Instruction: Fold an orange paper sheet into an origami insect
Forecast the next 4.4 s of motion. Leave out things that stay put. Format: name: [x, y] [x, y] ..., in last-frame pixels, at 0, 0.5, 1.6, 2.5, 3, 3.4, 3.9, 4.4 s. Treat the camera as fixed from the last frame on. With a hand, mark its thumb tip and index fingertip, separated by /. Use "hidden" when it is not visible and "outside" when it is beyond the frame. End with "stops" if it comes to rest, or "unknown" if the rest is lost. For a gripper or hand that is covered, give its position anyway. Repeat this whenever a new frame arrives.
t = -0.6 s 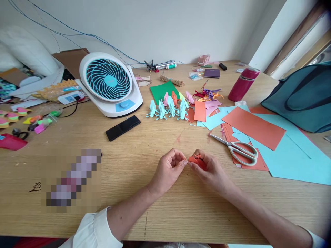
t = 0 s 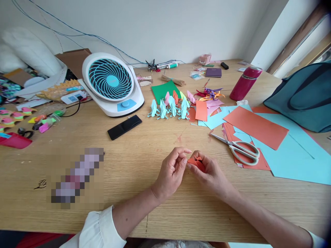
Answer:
orange origami insect: [197, 163] [196, 162] [189, 159] [192, 156] [190, 156] [189, 157] [187, 153] [185, 154]
left hand: [187, 159]/[191, 154] [186, 158]/[188, 155] [179, 153]/[181, 148] [190, 158]/[187, 160] [186, 157]/[185, 158] [189, 159]/[187, 158] [188, 156]/[184, 154] [187, 155]/[187, 155]
right hand: [186, 164]/[194, 167] [186, 164]/[192, 166] [188, 161]/[186, 153] [192, 158]/[192, 158] [192, 157]/[193, 157] [192, 156]/[192, 159] [188, 157]/[190, 157] [195, 153]/[190, 153]

